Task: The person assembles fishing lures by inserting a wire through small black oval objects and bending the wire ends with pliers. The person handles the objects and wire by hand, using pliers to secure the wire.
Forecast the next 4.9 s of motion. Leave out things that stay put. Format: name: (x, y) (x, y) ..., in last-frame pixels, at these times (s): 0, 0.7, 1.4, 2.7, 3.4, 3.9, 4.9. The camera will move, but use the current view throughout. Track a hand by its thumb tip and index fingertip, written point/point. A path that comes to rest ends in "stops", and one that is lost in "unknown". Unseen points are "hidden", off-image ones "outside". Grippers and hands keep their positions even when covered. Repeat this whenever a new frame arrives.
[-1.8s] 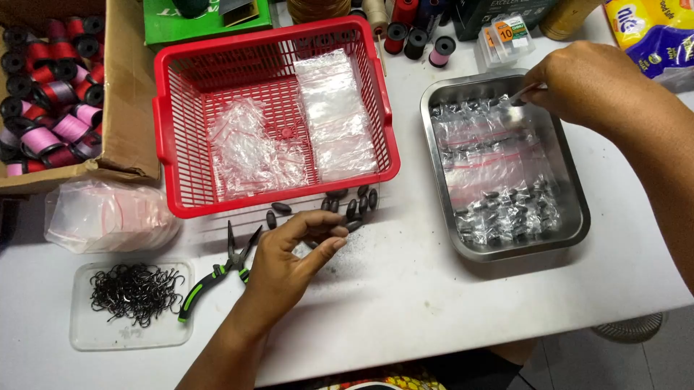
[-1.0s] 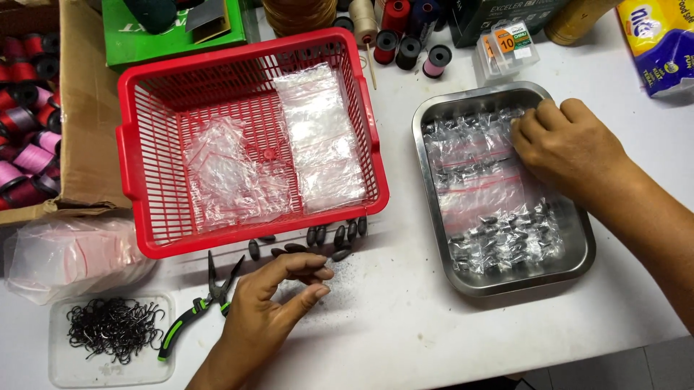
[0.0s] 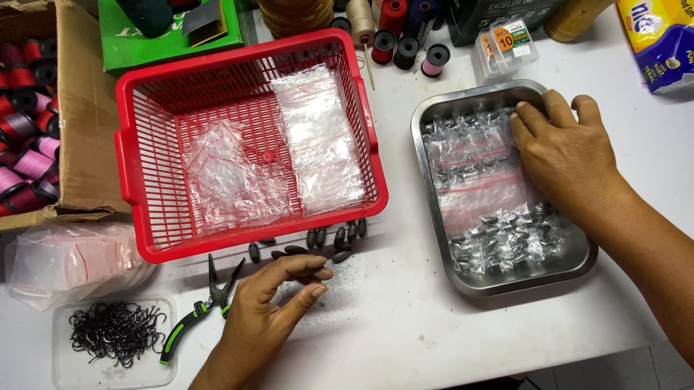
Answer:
small clear zip bag with white contents: (511, 128) (514, 130) (506, 126) hidden (515, 125) (520, 124) (518, 155)
left hand: (323, 287)/(324, 261) (323, 287)/(325, 262) (323, 287)/(323, 261) (329, 294)/(328, 262) (338, 302)/(339, 272) (340, 303)/(342, 274) (328, 340)/(328, 336)
right hand: (523, 128)/(516, 117) (530, 149)/(519, 123) (509, 139)/(503, 116) (485, 157)/(499, 117) (465, 170)/(471, 132) (465, 166)/(471, 135) (467, 373)/(472, 353)

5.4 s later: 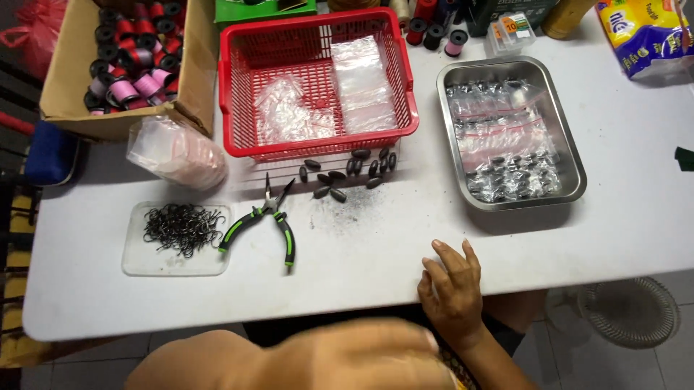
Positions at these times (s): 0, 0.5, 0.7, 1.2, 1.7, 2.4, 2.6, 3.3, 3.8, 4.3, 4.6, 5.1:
right hand: (427, 271)/(425, 263) (428, 272)/(428, 261) (430, 271)/(429, 261) (429, 271)/(427, 262) (417, 286)/(425, 261) (420, 278)/(424, 264) (423, 279)/(424, 263) (424, 259)/(420, 250) (417, 225)/(413, 217) (420, 202)/(415, 199) (422, 202)/(417, 200) (427, 204)/(421, 198)

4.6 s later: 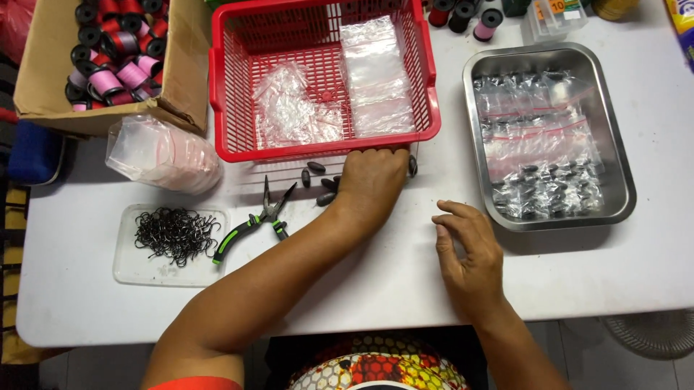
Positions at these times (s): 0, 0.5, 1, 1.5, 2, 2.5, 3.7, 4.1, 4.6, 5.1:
black oval sinker: hidden hidden (383, 175) (360, 161) (344, 155) (347, 162) (368, 168) (367, 169) (359, 174) (364, 176)
thin bent metal wire: hidden hidden hidden (430, 134) (400, 141) (373, 165) (391, 160) (386, 172) (376, 178) (382, 185)
left hand: (387, 165)/(393, 167) (389, 166)/(395, 172) (389, 177)/(390, 164) (367, 174)/(362, 160) (348, 165)/(346, 144) (351, 168)/(345, 156) (370, 179)/(369, 163) (369, 179)/(368, 162) (370, 180)/(370, 166) (369, 179)/(375, 168)
right hand: (441, 225)/(435, 222) (447, 227)/(440, 220) (424, 177)/(431, 157) (445, 102)/(432, 105) (416, 137)/(407, 135) (394, 163)/(379, 159) (405, 150)/(388, 161) (402, 154)/(388, 168) (379, 160)/(373, 186) (389, 159)/(388, 192)

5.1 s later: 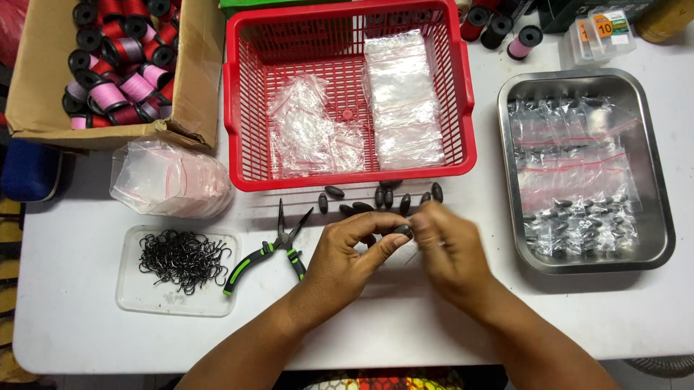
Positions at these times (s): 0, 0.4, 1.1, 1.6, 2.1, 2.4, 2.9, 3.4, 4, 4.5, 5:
thin bent metal wire: (418, 236) (426, 226) (415, 235) (425, 229) (414, 237) (408, 231) (419, 228) (427, 225) (410, 235) stops
left hand: (406, 232)/(412, 219) (405, 231)/(414, 221) (405, 233)/(415, 226) (401, 230)/(415, 229) (407, 234)/(415, 219) (404, 236)/(402, 220) (406, 234)/(407, 225) (407, 235)/(411, 230) (402, 232)/(411, 231) (400, 229)/(411, 235) (391, 229)/(409, 243)
right hand: (427, 210)/(423, 242) (431, 210)/(428, 243) (426, 218)/(426, 247) (441, 212)/(438, 246) (414, 218)/(419, 248) (412, 218)/(407, 249) (427, 210)/(419, 241) (452, 202)/(438, 232) (422, 218)/(416, 245) (420, 218)/(414, 244) (422, 221)/(418, 249)

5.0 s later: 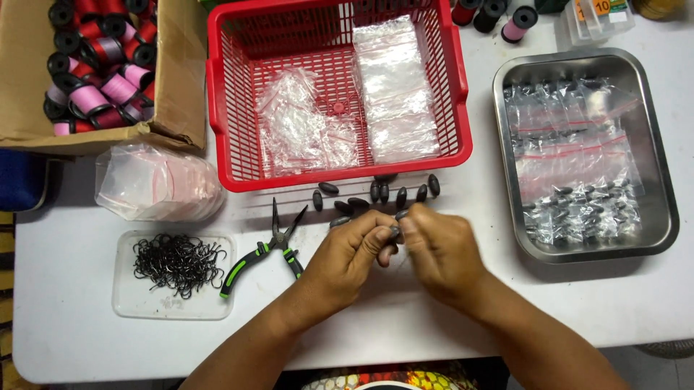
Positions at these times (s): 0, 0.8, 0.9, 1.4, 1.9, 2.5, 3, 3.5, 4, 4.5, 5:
thin bent metal wire: (406, 234) (407, 235) (406, 235) (425, 221) (424, 221) (428, 217) (425, 221) (432, 219) (415, 232) (426, 223) (420, 224)
left hand: (386, 225)/(405, 239) (398, 236)/(405, 225) (399, 236)/(401, 220) (400, 233)/(404, 225) (401, 235)/(406, 227) (399, 232)/(408, 226) (394, 230)/(409, 230) (391, 229)/(410, 239) (390, 225)/(410, 230) (402, 237)/(408, 225) (399, 235)/(409, 227)
right hand: (417, 215)/(414, 244) (411, 215)/(411, 242) (409, 213)/(408, 241) (429, 202)/(423, 230) (429, 205)/(425, 235) (432, 202)/(429, 235) (427, 208)/(425, 240) (433, 207)/(423, 224) (419, 206)/(416, 236) stops

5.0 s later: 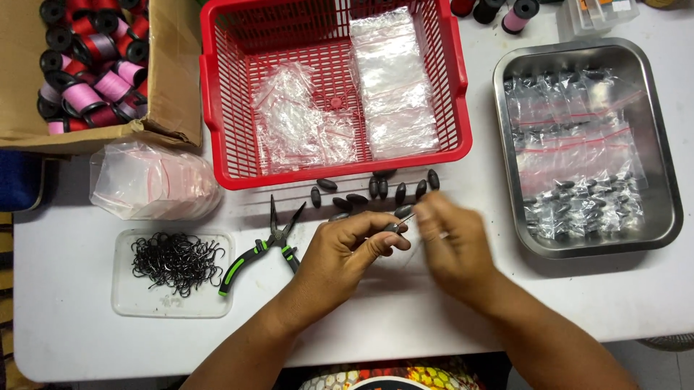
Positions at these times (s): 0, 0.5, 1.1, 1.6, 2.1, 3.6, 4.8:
thin bent metal wire: (416, 221) (412, 223) (424, 217) (423, 219) (420, 225) (397, 221) (398, 221)
left hand: (396, 232)/(406, 224) (389, 228)/(405, 234) (390, 228)/(407, 235) (388, 228)/(407, 242) (391, 228)/(407, 253) (388, 225)/(399, 223) (393, 233)/(403, 234)
right hand: (421, 203)/(417, 231) (423, 206)/(421, 235) (431, 196)/(433, 228) (428, 199)/(427, 233) (422, 206)/(421, 244) (415, 213)/(404, 226) (409, 221)/(410, 236)

